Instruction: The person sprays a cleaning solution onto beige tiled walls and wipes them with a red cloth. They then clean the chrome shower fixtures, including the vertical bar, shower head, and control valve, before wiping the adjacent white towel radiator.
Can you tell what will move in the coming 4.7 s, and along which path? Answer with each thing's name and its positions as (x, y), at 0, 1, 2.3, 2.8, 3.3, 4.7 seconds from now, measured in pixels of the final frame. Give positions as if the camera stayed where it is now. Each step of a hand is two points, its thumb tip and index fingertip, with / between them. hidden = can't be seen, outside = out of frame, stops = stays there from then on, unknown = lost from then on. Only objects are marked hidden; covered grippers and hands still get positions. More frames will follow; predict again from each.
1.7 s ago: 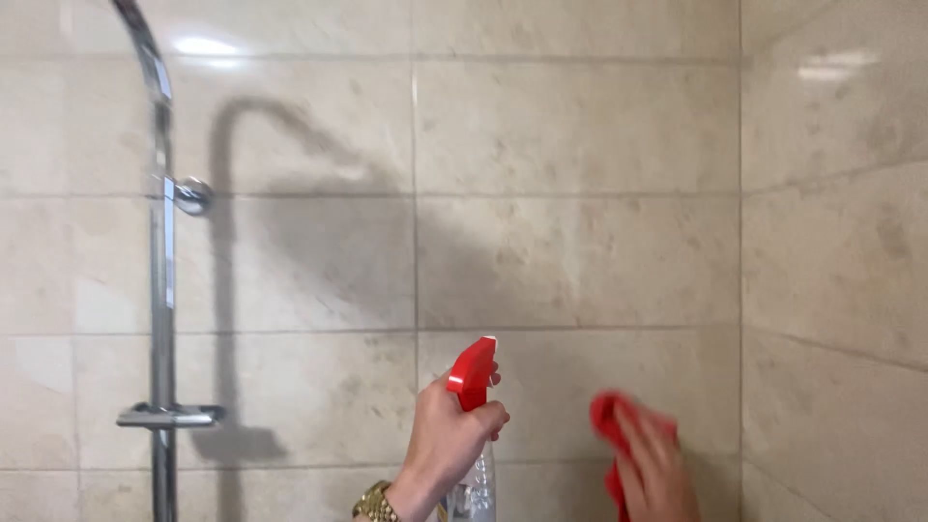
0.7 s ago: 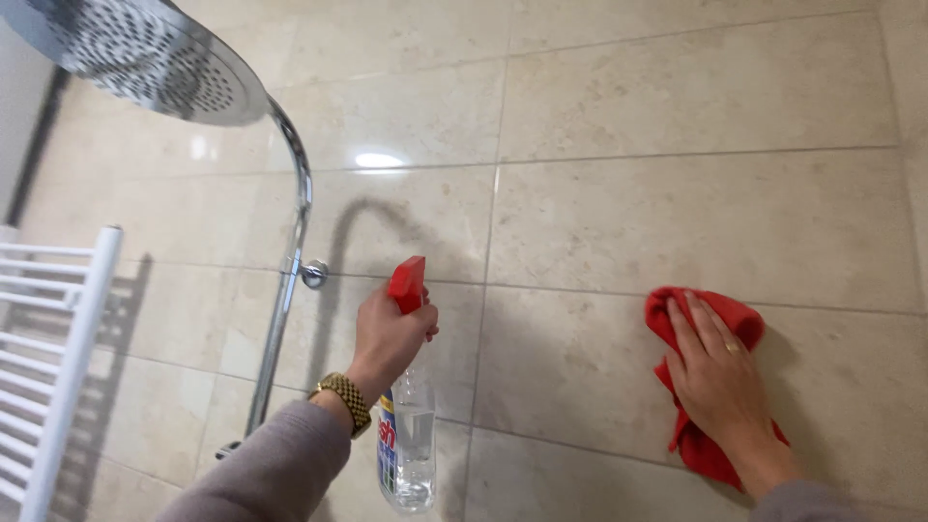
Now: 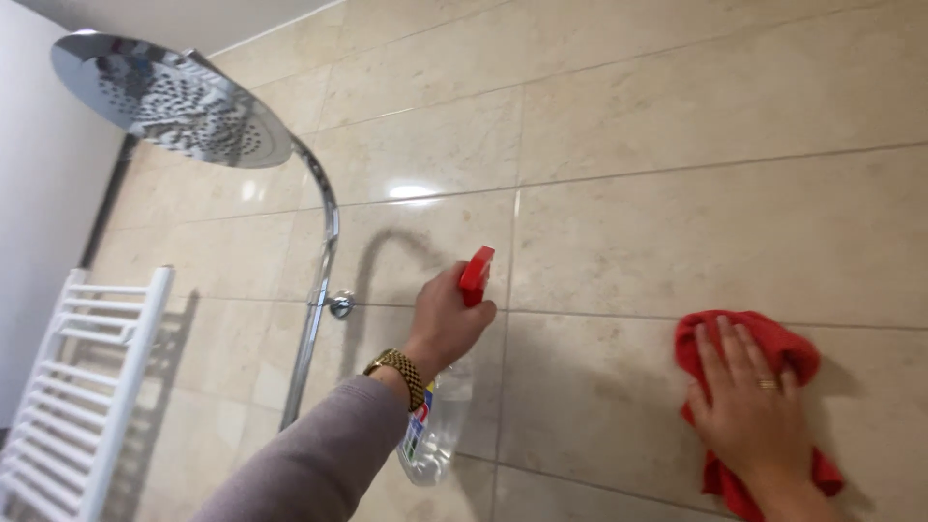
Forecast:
clear spray bottle with red trigger head: (445, 389) (520, 442) (409, 383) (402, 378) (396, 372) (386, 370)
red cloth: (751, 399) (740, 434) (539, 227) (403, 235) (394, 263) outside
left hand: (483, 307)/(472, 301) (554, 366)/(553, 345) (418, 402)/(417, 344) unknown
right hand: (691, 382)/(702, 329) (678, 410)/(692, 354) (503, 212)/(524, 178) (378, 240)/(374, 206) (368, 268)/(361, 241) (916, 185)/outside

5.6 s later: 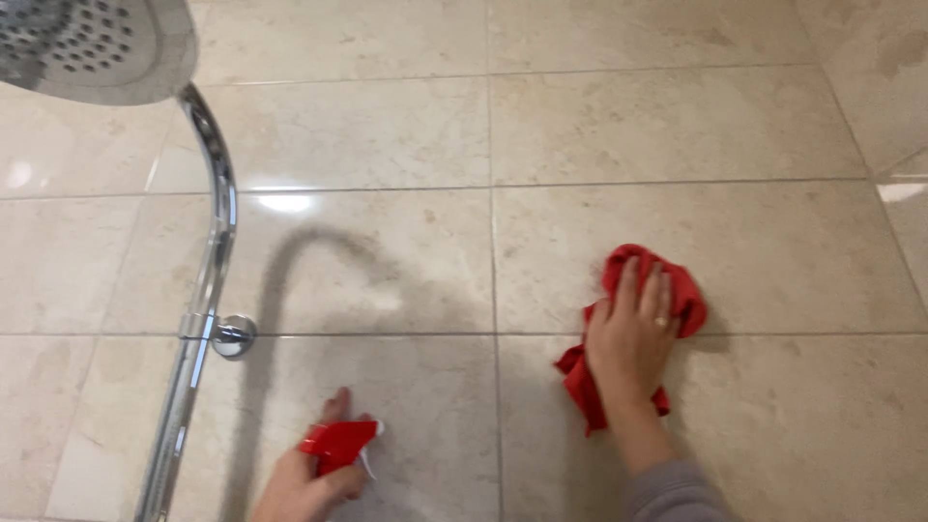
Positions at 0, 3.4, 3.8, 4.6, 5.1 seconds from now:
clear spray bottle with red trigger head: (341, 445) hidden (311, 486) (256, 503) (281, 518)
red cloth: (635, 326) (280, 233) (386, 277) (830, 291) (870, 345)
right hand: (606, 299)/(635, 261) (252, 247)/(241, 221) (356, 282)/(342, 242) (784, 272)/(794, 231) (835, 311)/(865, 272)

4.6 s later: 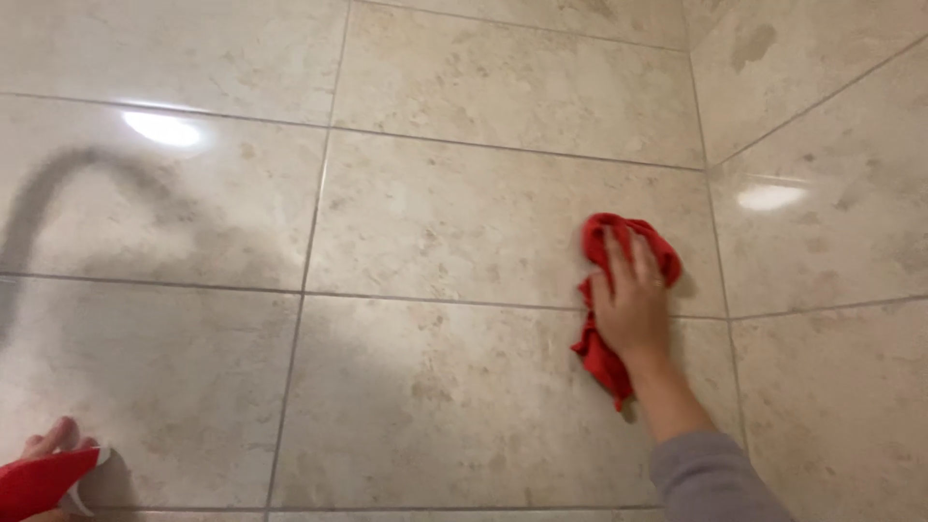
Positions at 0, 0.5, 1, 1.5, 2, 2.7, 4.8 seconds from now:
clear spray bottle with red trigger head: (44, 483) (78, 497) (99, 493) (95, 509) outside outside hidden
red cloth: (624, 290) (644, 339) (433, 316) (190, 286) (96, 372) (533, 374) (114, 374)
left hand: (118, 446)/(94, 438) (133, 446)/(115, 461) (116, 481)/(128, 425) outside/(132, 440) outside/(107, 493) (81, 503)/(69, 494) unknown
right hand: (593, 270)/(606, 234) (625, 308)/(652, 276) (414, 289)/(433, 246) (153, 283)/(153, 220) (47, 395)/(22, 333) (506, 363)/(506, 314) (78, 360)/(75, 306)

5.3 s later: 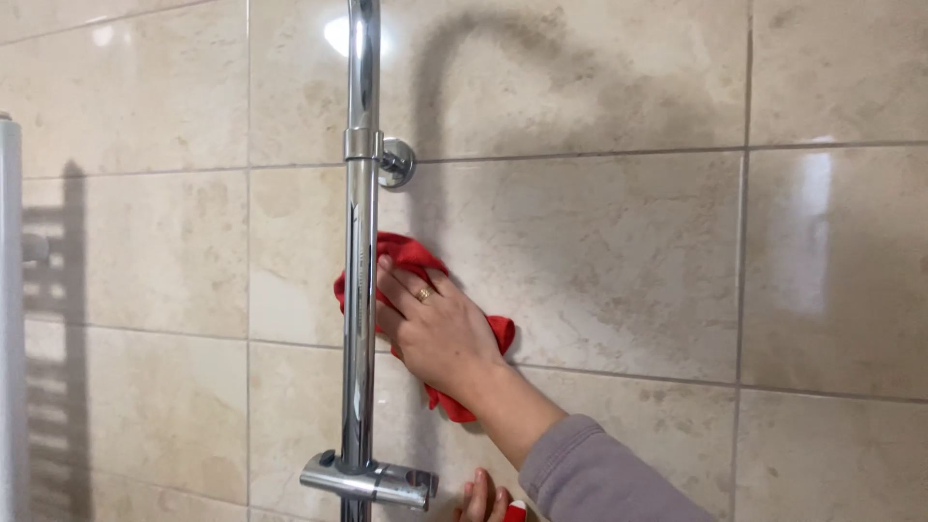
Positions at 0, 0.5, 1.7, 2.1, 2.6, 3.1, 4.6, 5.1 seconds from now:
red cloth: (418, 312) (480, 400) outside outside outside outside (433, 408) outside
right hand: (371, 324)/(372, 305) (466, 407)/(425, 366) outside outside outside outside (409, 438)/(368, 395) outside

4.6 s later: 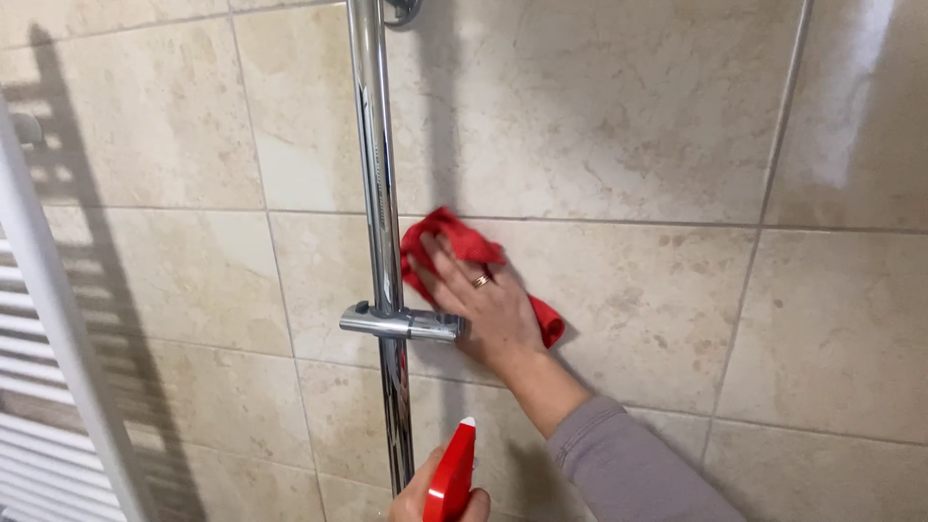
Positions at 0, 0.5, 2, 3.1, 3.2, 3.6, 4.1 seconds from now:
clear spray bottle with red trigger head: (451, 476) (473, 502) outside outside outside outside outside
red cloth: (467, 271) (568, 383) outside (434, 403) (421, 417) (530, 469) outside
left hand: (471, 495)/(470, 436) (502, 520)/(482, 457) outside outside/(397, 499) outside/(391, 498) outside/(466, 518) outside
right hand: (447, 297)/(408, 263) (555, 394)/(523, 364) outside (408, 424)/(397, 387) (406, 442)/(390, 410) (513, 482)/(492, 457) outside

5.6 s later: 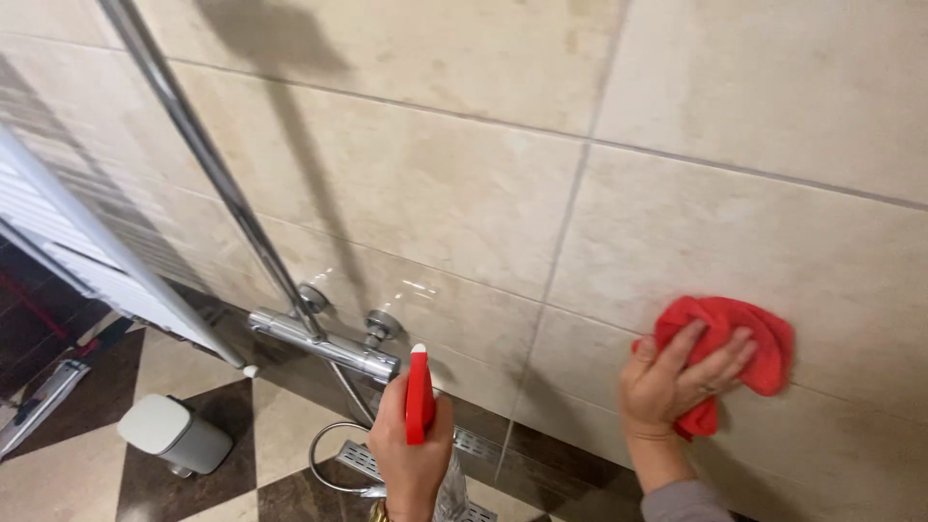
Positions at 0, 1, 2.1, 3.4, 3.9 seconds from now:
clear spray bottle with red trigger head: (420, 405) (254, 403) (427, 431) (296, 429) (387, 434)
red cloth: (718, 351) (409, 299) (843, 502) (417, 316) (595, 406)
left hand: (438, 402)/(425, 381) (283, 402)/(270, 371) (451, 436)/(453, 404) (321, 438)/(321, 402) (410, 435)/(416, 405)
right hand: (648, 344)/(702, 320) (401, 308)/(368, 290) (819, 484)/(880, 514) (405, 324)/(381, 295) (572, 416)/(556, 392)

